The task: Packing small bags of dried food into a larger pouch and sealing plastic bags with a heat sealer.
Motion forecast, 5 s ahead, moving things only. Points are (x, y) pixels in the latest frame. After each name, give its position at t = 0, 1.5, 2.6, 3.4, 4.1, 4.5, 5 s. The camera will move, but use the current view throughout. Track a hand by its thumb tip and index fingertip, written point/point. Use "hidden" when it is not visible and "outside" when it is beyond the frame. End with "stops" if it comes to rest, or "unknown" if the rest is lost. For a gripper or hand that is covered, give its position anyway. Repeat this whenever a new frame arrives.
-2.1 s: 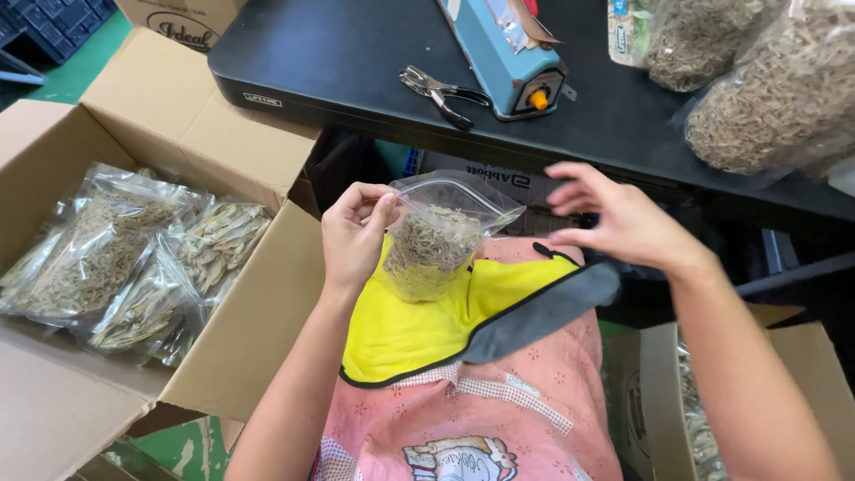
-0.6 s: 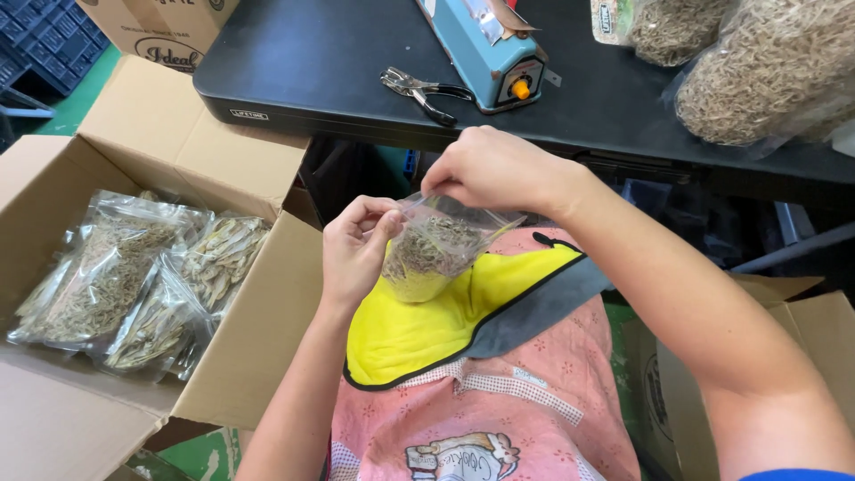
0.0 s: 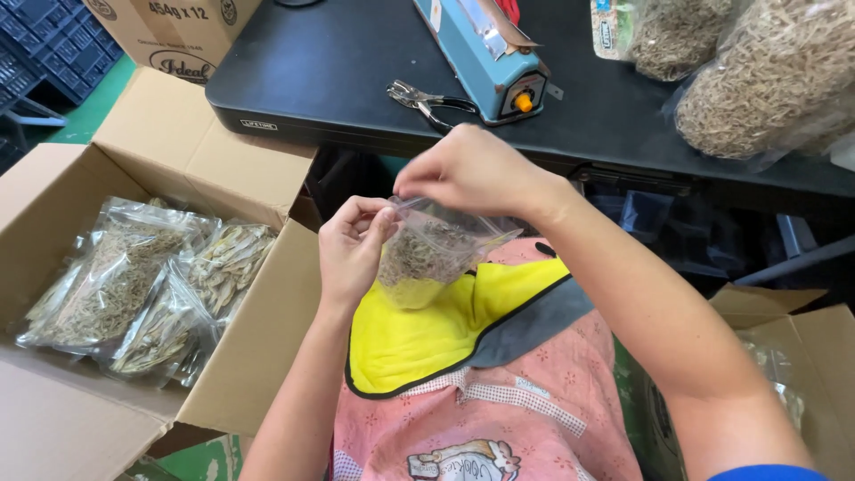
clear zip bag of small dried fish: (427, 251) (397, 310) (392, 292) (378, 305) (387, 296) stops
left hand: (388, 211)/(391, 209) (414, 259)/(400, 234) (441, 298)/(432, 280) (421, 330)/(410, 292) (423, 318)/(420, 267) stops
right hand: (407, 187)/(404, 193) (429, 261)/(431, 268) (340, 300)/(356, 305) (387, 260)/(384, 248) (437, 271)/(442, 272) (426, 263)/(431, 262) (407, 252)/(416, 250)

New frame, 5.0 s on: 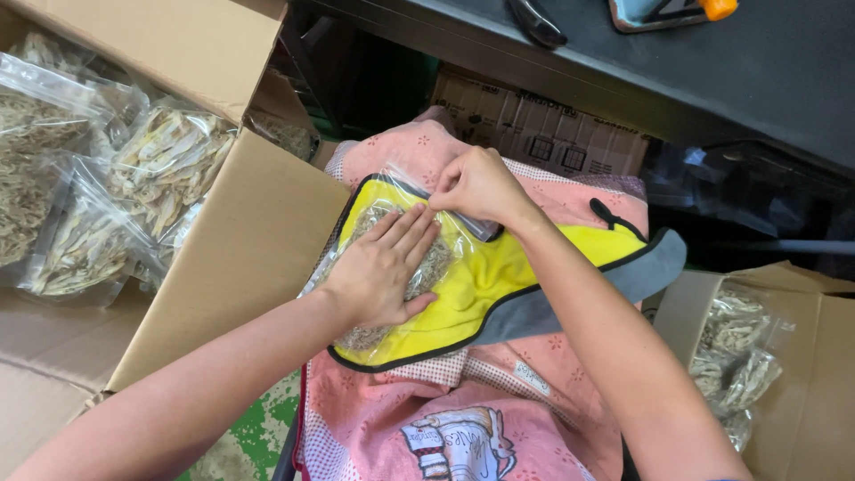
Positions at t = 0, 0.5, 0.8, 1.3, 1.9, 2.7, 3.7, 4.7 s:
clear zip bag of small dried fish: (391, 261) (391, 262) (390, 262) (401, 265) outside outside outside outside
blue heat sealer: (668, 13) (668, 13) (668, 13) (668, 13) (668, 13) outside outside outside
left hand: (433, 298)/(436, 225) (435, 299)/(437, 223) (436, 300)/(439, 224) (343, 209)/(355, 167) outside outside outside outside
right hand: (421, 203)/(434, 200) (382, 178)/(394, 172) (376, 163)/(384, 157) (454, 215)/(448, 232) unknown

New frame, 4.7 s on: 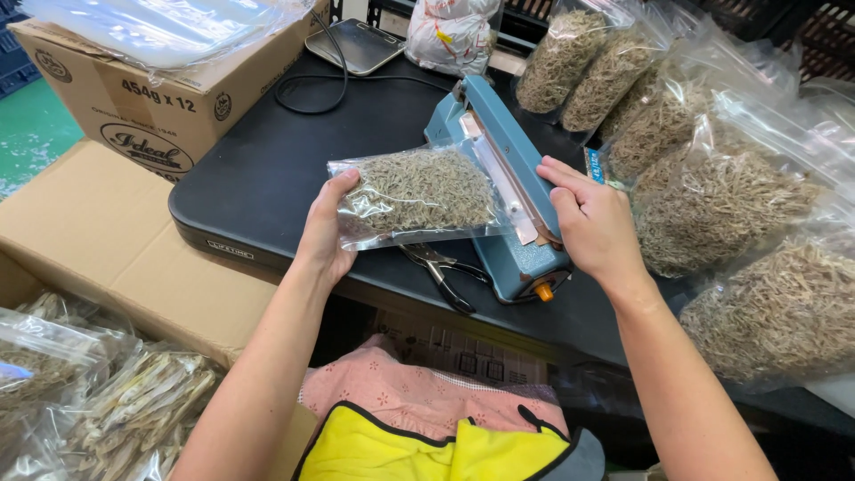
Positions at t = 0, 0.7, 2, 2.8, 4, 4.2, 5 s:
clear zip bag of small dried fish: (421, 195) (419, 195) (422, 193) (456, 287) (714, 310) stops
clear zip bag of small dried fish: (37, 374) (37, 374) (37, 374) (37, 374) (37, 374) (37, 374) outside
left hand: (359, 170)/(357, 179) (357, 167)/(365, 173) (353, 165)/(369, 171) (347, 284)/(365, 252) (640, 371)/(640, 313) (513, 361)/(526, 320) outside
right hand: (560, 191)/(537, 167) (563, 198)/(531, 184) (569, 187)/(550, 206) (606, 285)/(591, 276) (714, 359)/(778, 351) (518, 345)/(515, 335) outside

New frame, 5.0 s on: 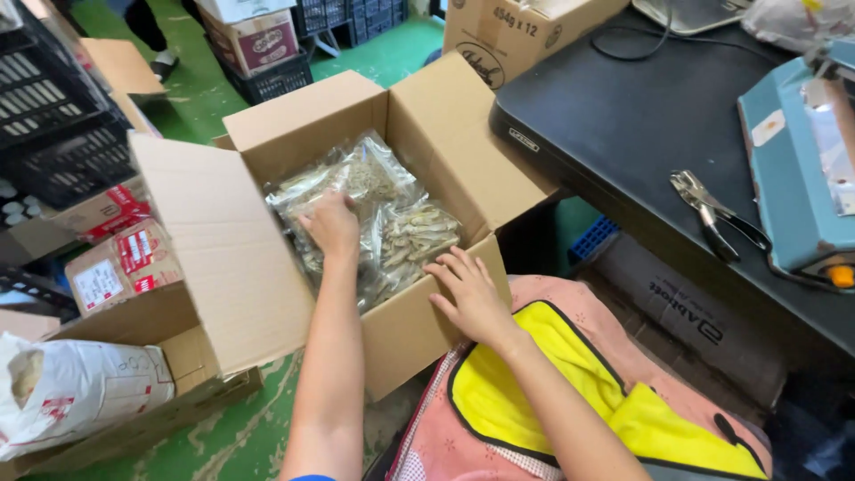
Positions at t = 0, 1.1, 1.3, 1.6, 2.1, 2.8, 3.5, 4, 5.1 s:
clear zip bag of small dried fish: (358, 190) (581, 181) (627, 266) (610, 320) (626, 337) (645, 323) (818, 413) (758, 407) (652, 344)
yellow and grey cloth: (601, 408) (601, 408) (601, 408) (601, 408) (601, 408) (601, 408) (573, 423) (655, 443) (609, 397)
left hand: (342, 210)/(352, 204) (536, 266)/(515, 201) (605, 297)/(550, 211) (603, 274)/(599, 273) (610, 284)/(613, 289) (647, 248)/(639, 256) (778, 344)/(773, 351) (787, 364)/(766, 364) (653, 287)/(675, 284)
right hand: (431, 298)/(427, 270) (519, 223)/(575, 186) (587, 294)/(632, 266) (572, 329)/(645, 286) (630, 303)/(645, 300) (692, 347)/(723, 328) outside (772, 430)/(831, 401) (687, 303)/(703, 256)

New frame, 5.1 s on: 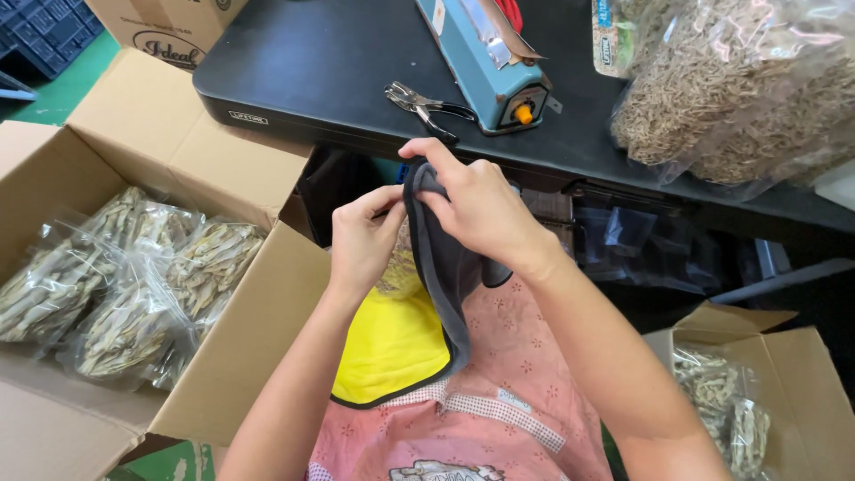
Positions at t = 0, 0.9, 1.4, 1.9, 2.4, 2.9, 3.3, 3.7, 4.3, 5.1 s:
clear zip bag of small dried fish: (398, 254) (453, 211) (403, 256) (392, 234) (401, 236) (419, 230) (429, 234) (435, 235) (444, 237) (623, 276)
yellow and grey cloth: (421, 307) (416, 325) (427, 302) (420, 303) (435, 312) (456, 323) stops
left hand: (403, 198)/(414, 187) (449, 168)/(455, 157) (408, 208)/(411, 193) (373, 185)/(378, 187) (360, 188)/(364, 193) (375, 189)/(378, 196) (390, 189)/(390, 193) (402, 192)/(403, 197) (418, 193)/(420, 195) (630, 270)/(630, 228)
right hand: (422, 199)/(406, 155) (402, 256)/(382, 247) (422, 194)/(414, 165) (435, 216)/(419, 181) (478, 221)/(456, 185) (609, 269)/(586, 225) (500, 229)/(486, 184) (472, 189)/(462, 160) (461, 141)/(445, 151) (669, 258)/(674, 244)

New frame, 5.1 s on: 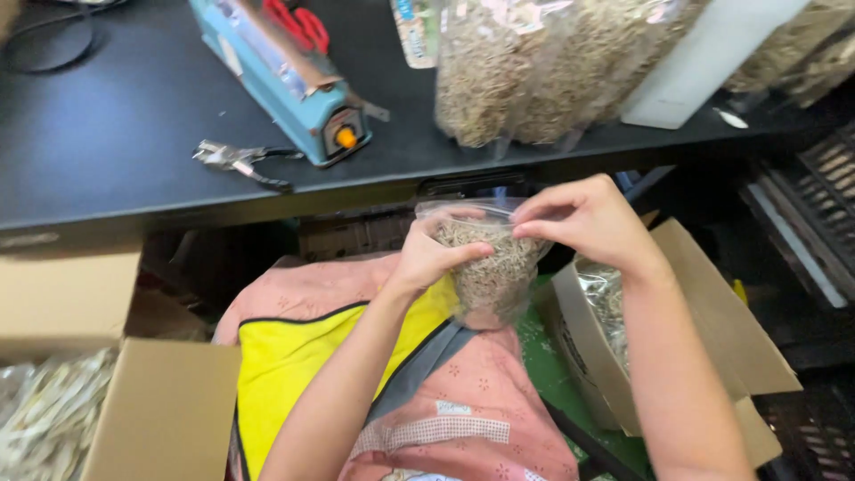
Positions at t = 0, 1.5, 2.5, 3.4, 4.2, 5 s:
clear zip bag of small dried fish: (488, 261) (639, 286) (612, 281) (458, 315) stops
left hand: (493, 250)/(482, 210) (674, 266)/(656, 255) (631, 262)/(617, 256) (480, 340)/(490, 297) (461, 366)/(477, 300) (463, 361)/(478, 298)
right hand: (516, 232)/(515, 218) (674, 245)/(693, 242) (647, 244)/(660, 263) (508, 305)/(507, 303) (497, 305)/(500, 307) (480, 287)/(483, 284)

